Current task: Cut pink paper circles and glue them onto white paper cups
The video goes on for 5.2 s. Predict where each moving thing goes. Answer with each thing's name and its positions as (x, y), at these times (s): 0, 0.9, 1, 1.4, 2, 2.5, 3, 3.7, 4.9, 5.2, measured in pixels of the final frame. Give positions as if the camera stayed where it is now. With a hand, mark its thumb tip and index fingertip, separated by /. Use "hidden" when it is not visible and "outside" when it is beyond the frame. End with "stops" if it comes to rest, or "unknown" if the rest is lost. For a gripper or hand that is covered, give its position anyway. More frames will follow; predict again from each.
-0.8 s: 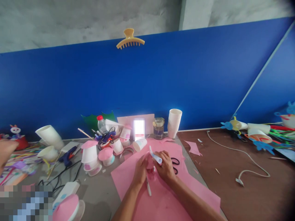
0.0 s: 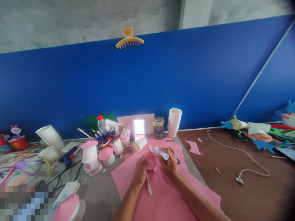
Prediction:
small cup with pink paper circle: (150, 162) (151, 165) (151, 166) (151, 165) (151, 165) (153, 164) (147, 157) (152, 157) (152, 163) (152, 165)
white and blue glue tube: (162, 153) (154, 161) (155, 158) (154, 162) (157, 159) (164, 152) (163, 151) (162, 150) (158, 154) (157, 155)
left hand: (150, 156)/(152, 161) (152, 157)/(154, 159) (152, 157)/(154, 158) (151, 158)/(154, 161) (152, 159)/(154, 163) (153, 161)/(155, 158) (144, 153)/(147, 154) (151, 157)/(152, 153) (154, 166)/(155, 158) unknown
right hand: (159, 154)/(157, 150) (152, 161)/(148, 156) (153, 157)/(150, 154) (153, 161)/(150, 157) (155, 159)/(152, 156) (161, 151)/(159, 148) (161, 153)/(159, 146) (159, 153)/(159, 145) (157, 157)/(154, 148) (155, 158)/(152, 151)

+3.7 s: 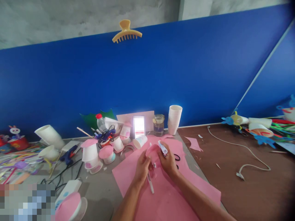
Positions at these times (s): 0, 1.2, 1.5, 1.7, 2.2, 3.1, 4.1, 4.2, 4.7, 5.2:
small cup with pink paper circle: (153, 155) (153, 160) (152, 163) (151, 160) (147, 158) (148, 161) (151, 165) (151, 164) stops
white and blue glue tube: (163, 147) (159, 151) (157, 153) (161, 152) (153, 159) (154, 160) (154, 158) stops
left hand: (151, 155)/(152, 151) (155, 163)/(156, 155) unknown
right hand: (159, 150)/(160, 142) (158, 154)/(155, 146) (156, 155)/(153, 148) (158, 155)/(156, 147) (152, 160)/(148, 154) (153, 162)/(149, 157) (153, 159)/(150, 156) (155, 159)/(152, 155) stops

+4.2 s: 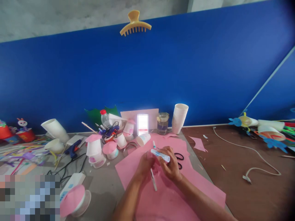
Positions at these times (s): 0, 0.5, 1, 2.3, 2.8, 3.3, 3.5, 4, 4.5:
left hand: (157, 158)/(159, 159) (159, 161)/(161, 155) (154, 159)/(157, 152) (155, 160)/(159, 155) (155, 158)/(157, 158) (154, 152)/(157, 154) (155, 152)/(156, 156) (155, 152)/(157, 153) (154, 152)/(156, 155)
right hand: (159, 157)/(156, 153) (158, 156)/(155, 154) (159, 156)/(156, 155) (159, 155)/(156, 153) (160, 154)/(158, 145) stops

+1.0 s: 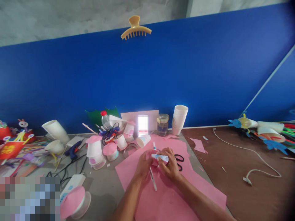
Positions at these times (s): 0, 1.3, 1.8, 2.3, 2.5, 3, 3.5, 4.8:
white and blue glue tube: (160, 157) (160, 156) (162, 151) (162, 152) (162, 152) (162, 152) (162, 151) (160, 160)
left hand: (155, 160)/(157, 153) (155, 161)/(159, 156) (155, 159)/(157, 159) (155, 153)/(157, 155) (155, 152)/(157, 157) (155, 153)/(157, 154) (154, 153)/(156, 156) (156, 154)/(157, 163)
right hand: (159, 157)/(156, 156) (159, 156)/(156, 154) (160, 154)/(158, 146) (160, 155)/(158, 146) (160, 154)/(159, 145) (160, 154)/(159, 145) (160, 153)/(159, 145) (159, 161)/(153, 153)

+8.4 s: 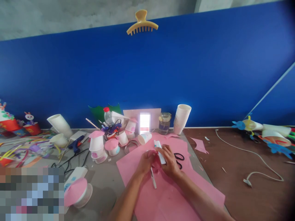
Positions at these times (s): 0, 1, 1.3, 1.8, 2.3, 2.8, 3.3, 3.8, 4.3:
white and blue glue tube: (160, 153) (161, 154) (164, 152) (165, 152) (162, 156) (169, 147) (164, 149) (163, 150) (166, 148)
right hand: (160, 155)/(154, 148) (160, 155)/(154, 148) (161, 153)/(158, 146) (161, 151)/(158, 151) (158, 154)/(155, 153) (165, 147)/(164, 141) (159, 151)/(159, 142) (160, 150)/(158, 143) (161, 147)/(160, 142)

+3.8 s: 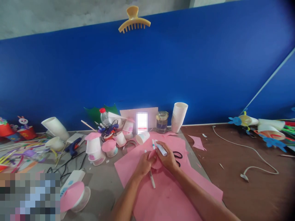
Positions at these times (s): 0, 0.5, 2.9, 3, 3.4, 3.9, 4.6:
small cup with pink paper circle: (155, 160) (156, 160) (153, 159) (152, 156) (148, 151) (149, 154) (151, 156)
white and blue glue tube: (161, 149) (163, 147) hidden hidden (159, 156) (158, 158) (156, 160)
left hand: (156, 157)/(156, 159) (156, 156)/(157, 159) (154, 154)/(155, 155) (152, 151)/(153, 154) (143, 147)/(148, 154) (144, 147)/(149, 155) (148, 148)/(151, 154)

